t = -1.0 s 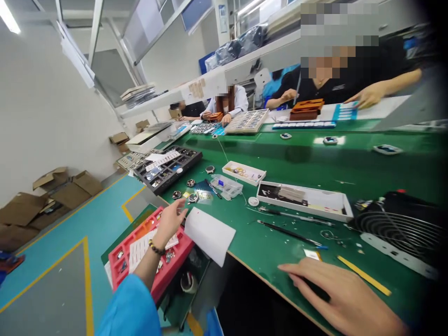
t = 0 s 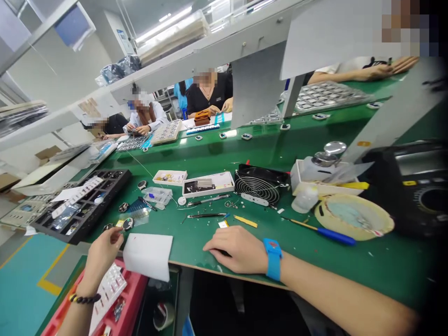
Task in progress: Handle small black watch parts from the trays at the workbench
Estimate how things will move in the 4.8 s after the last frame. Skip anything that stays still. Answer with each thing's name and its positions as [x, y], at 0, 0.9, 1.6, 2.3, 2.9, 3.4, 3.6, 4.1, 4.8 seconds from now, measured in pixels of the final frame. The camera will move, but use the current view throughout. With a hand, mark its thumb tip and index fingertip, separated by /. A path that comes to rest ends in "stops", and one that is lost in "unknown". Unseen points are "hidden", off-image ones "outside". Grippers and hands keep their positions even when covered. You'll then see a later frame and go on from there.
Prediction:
left hand: [122, 234]/[123, 230] [192, 185]/[195, 185] [208, 199]/[215, 196] [200, 206]/[210, 203] [204, 205]/[211, 204] [204, 202]/[208, 201] [208, 207]/[213, 209] [205, 195]/[207, 194] [201, 191]/[206, 190]
right hand: [213, 248]/[206, 252] [216, 246]/[208, 249] [217, 244]/[211, 245] [217, 239]/[209, 240] [217, 237]/[210, 240] [218, 239]/[210, 240] [216, 244]/[209, 243] [217, 244]/[217, 245] [216, 242]/[214, 241]

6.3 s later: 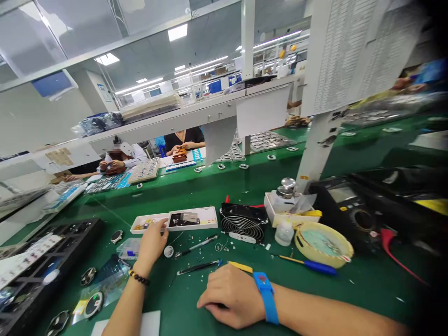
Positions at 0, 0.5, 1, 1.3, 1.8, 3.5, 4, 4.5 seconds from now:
clear plastic box with blue latch: [130, 249] [130, 249] [130, 249] [130, 249] [141, 248] hidden hidden [136, 229]
left hand: [164, 230]/[167, 221] [170, 232]/[172, 223] [167, 226]/[167, 217] [136, 234]/[142, 226] [136, 257]/[138, 249] unknown
right hand: [208, 308]/[197, 308] [208, 297]/[197, 309] [206, 297]/[197, 308] [206, 298]/[197, 308] [207, 299]/[197, 311] [216, 309]/[218, 310] unknown

